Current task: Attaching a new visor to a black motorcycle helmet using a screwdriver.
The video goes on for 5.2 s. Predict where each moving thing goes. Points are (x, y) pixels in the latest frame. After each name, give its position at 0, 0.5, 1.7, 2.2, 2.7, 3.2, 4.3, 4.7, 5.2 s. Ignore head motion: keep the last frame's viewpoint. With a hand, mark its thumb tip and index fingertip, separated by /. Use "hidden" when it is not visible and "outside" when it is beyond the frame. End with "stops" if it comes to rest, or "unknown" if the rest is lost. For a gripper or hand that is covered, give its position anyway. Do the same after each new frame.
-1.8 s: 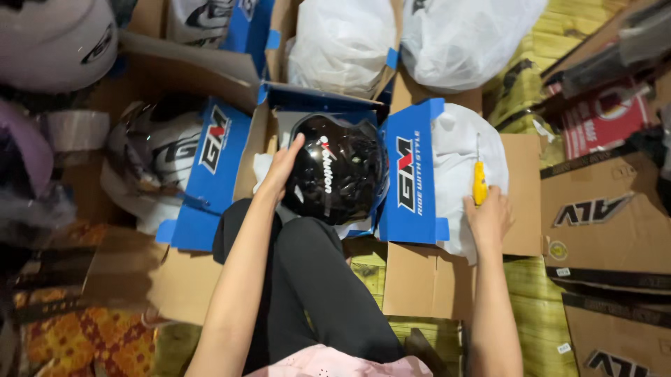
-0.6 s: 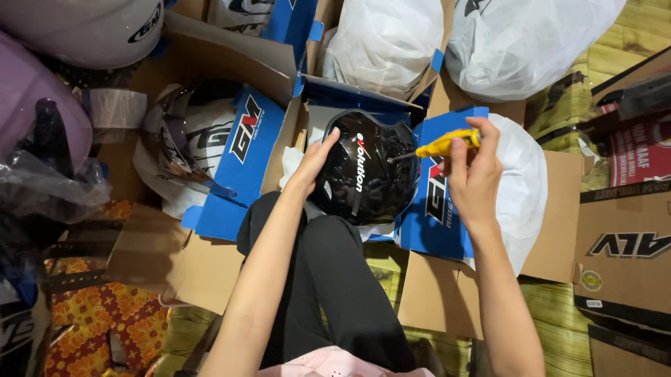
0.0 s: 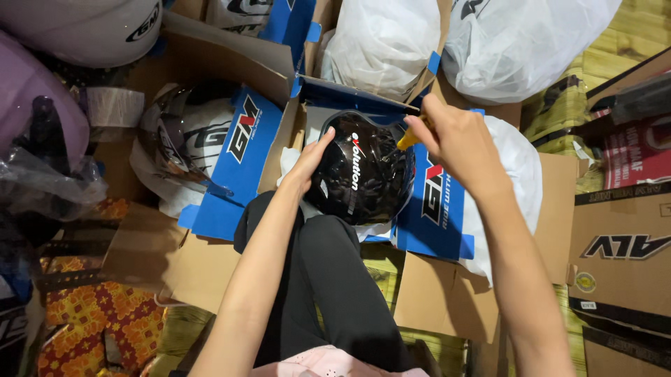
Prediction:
right hand: (410, 125)/(433, 127) (415, 155)/(411, 153) (435, 119)/(425, 72) (413, 110)/(426, 96) (415, 116)/(410, 99) (424, 111)/(423, 90) (414, 103)/(416, 79) (415, 130)/(418, 95) (408, 115)/(440, 117)

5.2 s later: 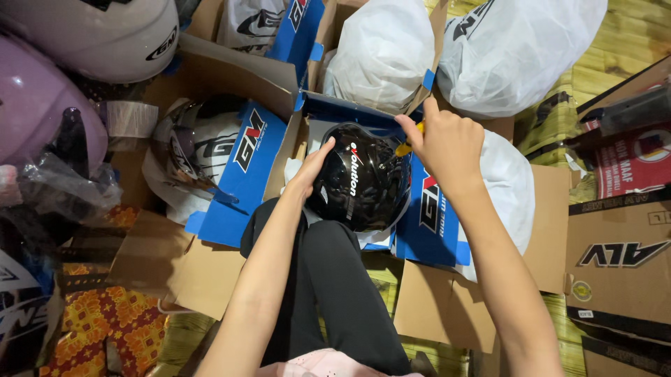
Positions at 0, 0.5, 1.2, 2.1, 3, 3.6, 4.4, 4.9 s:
right hand: (402, 125)/(432, 127) (397, 136)/(397, 128) (401, 114)/(423, 107) (410, 131)/(397, 90) (398, 113)/(403, 129) (429, 148)/(412, 132) (390, 175)/(388, 162) (380, 175)/(384, 170)

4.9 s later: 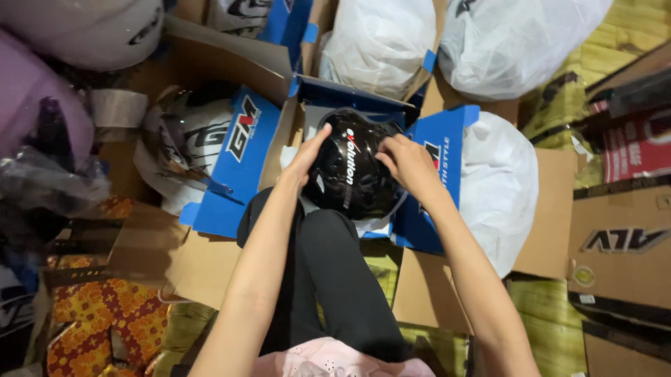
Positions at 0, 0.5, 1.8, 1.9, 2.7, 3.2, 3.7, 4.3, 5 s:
black motorcycle helmet: (354, 164) (360, 166) (352, 164) (354, 164) (358, 167) (357, 164) (359, 168) (366, 150) (371, 152)
yellow screwdriver: hidden (456, 223) hidden hidden (432, 169) (519, 250) (494, 249) (417, 271) (411, 252)
black triangular visor side cover: (382, 165) (382, 165) (382, 156) (383, 154) (399, 140) (509, 203) (500, 205) (483, 205) (483, 205)
left hand: (336, 127)/(335, 141) (335, 125)/(331, 140) (335, 125)/(335, 140) (336, 125)/(338, 141) (344, 126)/(342, 141) (344, 128)/(320, 135) (351, 128)/(317, 134) (309, 120)/(333, 125) (307, 128)/(327, 142)
right hand: (378, 161)/(382, 157) (446, 176)/(444, 166) (373, 185)/(382, 126) (376, 183)/(378, 131) (378, 131)/(374, 131) (527, 199)/(525, 194) (524, 202)/(523, 199) (420, 219)/(392, 231) (413, 197)/(441, 187)

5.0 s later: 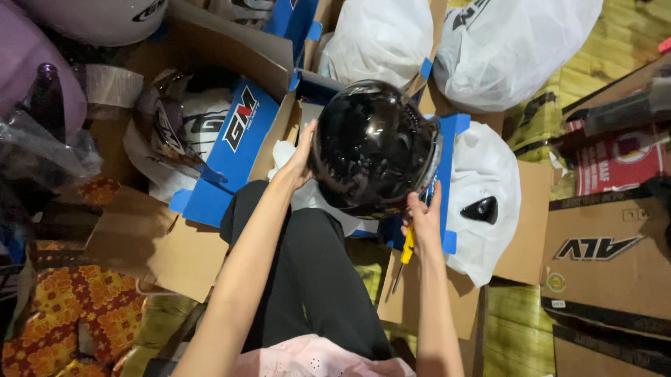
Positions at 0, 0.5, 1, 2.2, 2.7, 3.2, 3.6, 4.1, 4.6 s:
black motorcycle helmet: (375, 149) (354, 162) (358, 155) stops
yellow screwdriver: (407, 249) (414, 224) (423, 190) (394, 120) (393, 115) (392, 121) (395, 112) stops
left hand: (318, 118)/(332, 136) (329, 121)/(308, 123) (344, 131)/(307, 120) (365, 157)/(322, 114) (365, 155)/(324, 115) (364, 157)/(323, 118) (365, 156)/(323, 116) (356, 145)/(323, 117) (363, 156)/(323, 118)
right hand: (413, 195)/(439, 188) (360, 190)/(406, 174) (445, 132)/(483, 118) (393, 99)/(427, 112) (396, 126)/(401, 113) (387, 99)/(414, 82) (404, 129)/(388, 107) (396, 84)/(394, 51) (397, 127)/(382, 83)

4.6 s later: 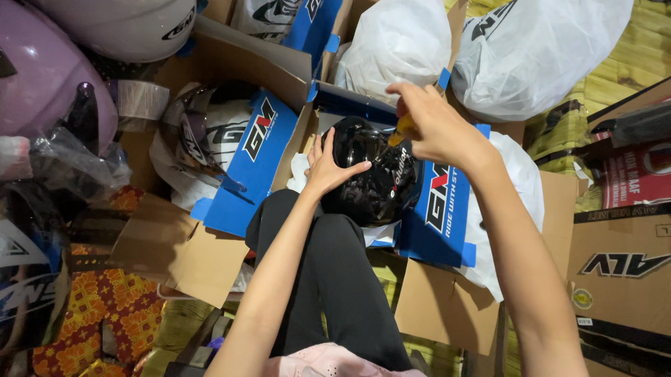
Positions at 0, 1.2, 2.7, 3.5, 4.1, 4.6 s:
right hand: (408, 145)/(393, 102) (401, 124)/(402, 104) (410, 138)/(394, 110) (408, 105)/(428, 106) (412, 134)/(393, 112) (410, 112)/(406, 91)

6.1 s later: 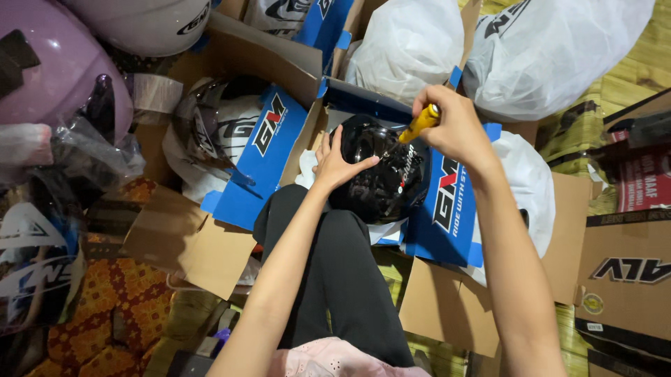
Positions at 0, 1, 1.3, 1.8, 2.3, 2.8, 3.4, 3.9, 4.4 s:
yellow screwdriver: (417, 125) hidden hidden hidden hidden hidden (536, 261) (532, 262) hidden
right hand: (428, 139)/(415, 120) (384, 161)/(380, 151) (383, 164)/(388, 163) (389, 171)/(395, 166) (389, 163)/(391, 158) (406, 167)/(404, 164) (524, 205)/(528, 197) (539, 199)/(539, 184) (372, 186)/(390, 138)

